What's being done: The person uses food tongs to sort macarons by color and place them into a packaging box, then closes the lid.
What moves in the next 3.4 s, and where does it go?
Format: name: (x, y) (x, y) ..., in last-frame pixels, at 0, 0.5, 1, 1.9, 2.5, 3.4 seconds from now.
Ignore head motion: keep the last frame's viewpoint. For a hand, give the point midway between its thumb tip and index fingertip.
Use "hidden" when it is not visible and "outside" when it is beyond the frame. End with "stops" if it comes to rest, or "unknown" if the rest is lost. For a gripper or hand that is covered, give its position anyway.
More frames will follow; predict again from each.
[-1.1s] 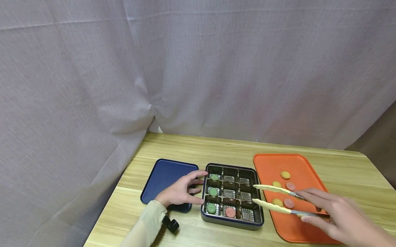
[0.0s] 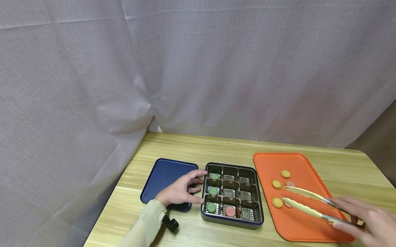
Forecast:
yellow-tipped food tongs: (322, 207) (328, 215) (325, 217) (325, 219) (325, 216) hidden
right hand: (334, 210) (339, 217) (334, 218) stops

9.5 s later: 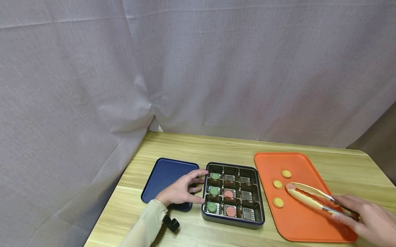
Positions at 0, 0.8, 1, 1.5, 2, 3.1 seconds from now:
yellow-tipped food tongs: (324, 202) (310, 193) (304, 191) (286, 184) (271, 180) hidden
pink macaron: (290, 187) (275, 179) (270, 178) (253, 175) (240, 172) (228, 178)
right hand: (335, 206) (320, 195) (313, 193) (295, 186) (280, 182) unknown

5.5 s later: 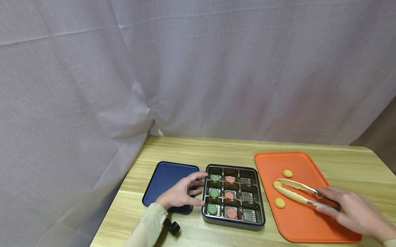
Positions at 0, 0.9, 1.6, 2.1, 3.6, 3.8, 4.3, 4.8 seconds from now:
yellow-tipped food tongs: (309, 196) (308, 196) (296, 198) (290, 206) (288, 215) (289, 215) (303, 205) (316, 206)
yellow macaron: (277, 185) (274, 184) (261, 188) (255, 198) (248, 216) stops
right hand: (319, 198) (318, 197) (308, 202) (300, 210) (297, 218) (299, 217) (313, 209) (326, 209)

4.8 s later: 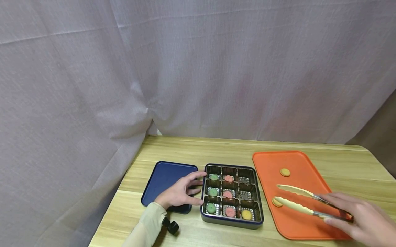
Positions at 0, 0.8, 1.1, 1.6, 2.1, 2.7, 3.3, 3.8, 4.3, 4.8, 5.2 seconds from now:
yellow-tipped food tongs: (313, 204) (313, 213) (313, 212) (312, 212) (313, 210) (313, 205) (307, 200) (292, 198) (283, 198) stops
yellow macaron: (277, 202) (277, 202) (277, 202) (277, 201) (277, 199) (278, 194) (270, 190) (257, 190) (249, 191) (245, 195) (245, 195)
right hand: (323, 207) (322, 214) (321, 213) (322, 213) (322, 212) (324, 207) (317, 202) (304, 201) (294, 200) stops

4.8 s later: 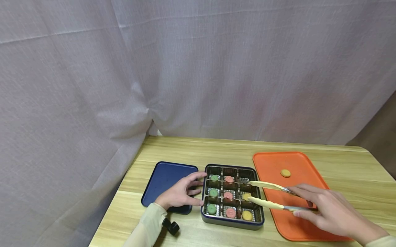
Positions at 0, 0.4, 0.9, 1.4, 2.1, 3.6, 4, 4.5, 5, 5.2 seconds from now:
yellow-tipped food tongs: (283, 198) (284, 198) (285, 196) (302, 190) (316, 186) (314, 186) (312, 186) (304, 184) (291, 182) (286, 183)
yellow macaron: (285, 173) (285, 173) (285, 173) (285, 173) (285, 173) (285, 173) (282, 173) (271, 172) (258, 170) (253, 172)
right hand: (294, 201) (294, 201) (296, 199) (312, 192) (326, 188) (324, 189) (323, 189) (313, 187) (300, 185) (295, 185)

